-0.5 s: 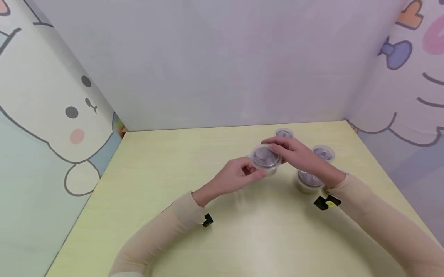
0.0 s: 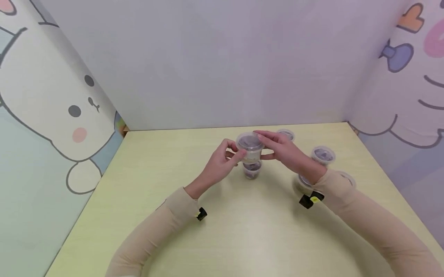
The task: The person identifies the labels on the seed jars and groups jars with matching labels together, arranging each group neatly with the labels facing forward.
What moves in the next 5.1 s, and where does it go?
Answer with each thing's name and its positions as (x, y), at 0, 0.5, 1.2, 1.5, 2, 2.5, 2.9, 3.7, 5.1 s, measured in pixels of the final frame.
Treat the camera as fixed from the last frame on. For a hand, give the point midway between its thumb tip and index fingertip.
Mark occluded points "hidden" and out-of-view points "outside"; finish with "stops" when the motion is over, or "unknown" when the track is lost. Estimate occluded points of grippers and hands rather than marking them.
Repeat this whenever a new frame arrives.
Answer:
yellow-label seed jar: (250, 148) (245, 147) (240, 146) (238, 145) (234, 143) (222, 144) (207, 148) (188, 157) (187, 159)
left hand: (242, 153) (237, 144) (236, 141) (230, 138) (229, 134) (214, 137) (197, 139) (179, 152) (176, 154)
right hand: (255, 135) (254, 136) (251, 137) (250, 137) (243, 136) (232, 137) (214, 142) (193, 151) (192, 154)

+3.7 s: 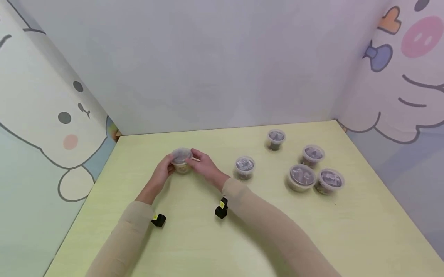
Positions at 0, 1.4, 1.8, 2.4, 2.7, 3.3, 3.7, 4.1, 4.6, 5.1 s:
small purple-label seed jar: (244, 167) (244, 167) (244, 167) (244, 167) (244, 167) (245, 168) (244, 168) (244, 168) (241, 159) (238, 141)
left hand: (172, 155) (169, 157) (179, 152) (224, 158) (236, 166) (241, 170) (240, 169) (239, 168) (237, 158) (233, 137)
right hand: (186, 154) (185, 157) (194, 160) (244, 154) (251, 162) (252, 167) (250, 167) (250, 166) (248, 155) (250, 130)

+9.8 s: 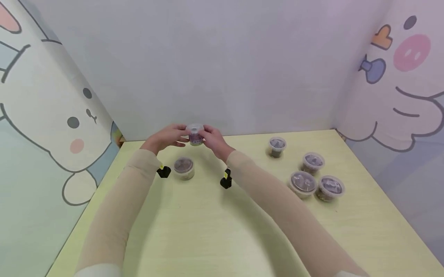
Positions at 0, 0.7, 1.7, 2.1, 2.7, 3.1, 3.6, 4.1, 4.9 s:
small purple-label seed jar: (195, 134) (189, 140) stops
left hand: (189, 131) (181, 137) (179, 139) (177, 129) (211, 129) (248, 150) (291, 182) (297, 182) (297, 181)
right hand: (200, 127) (194, 136) (192, 138) (198, 136) (222, 145) (270, 169) (315, 186) stops

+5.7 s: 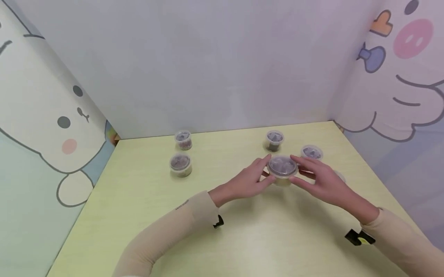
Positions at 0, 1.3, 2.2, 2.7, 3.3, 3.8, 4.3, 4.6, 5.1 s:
yellow-label seed jar: (282, 169) (240, 148) (236, 148) (232, 148) (231, 151) (230, 152) (219, 146) (211, 146) (205, 151)
left hand: (275, 167) (230, 136) (225, 136) (223, 136) (221, 140) (219, 141) (209, 135) (201, 137) (195, 143)
right hand: (293, 170) (247, 138) (244, 141) (239, 142) (238, 143) (237, 143) (224, 138) (214, 137) (209, 140)

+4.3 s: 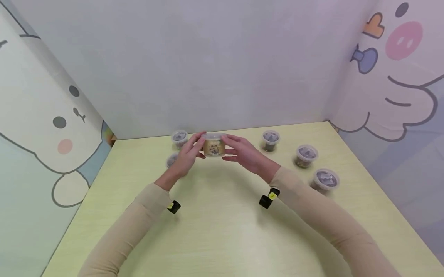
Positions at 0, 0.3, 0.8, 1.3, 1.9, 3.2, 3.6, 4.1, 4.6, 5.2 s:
yellow-label seed jar: (214, 145) (207, 146) (201, 150) (199, 160) (199, 160) (197, 161) (198, 160) stops
left hand: (205, 135) (197, 137) (192, 143) (190, 152) (191, 155) (190, 159) (191, 158) (210, 148) (264, 161) (314, 178)
right hand: (220, 137) (210, 137) (205, 140) (204, 149) (204, 151) (201, 154) (202, 152) (223, 150) (293, 156) (336, 168)

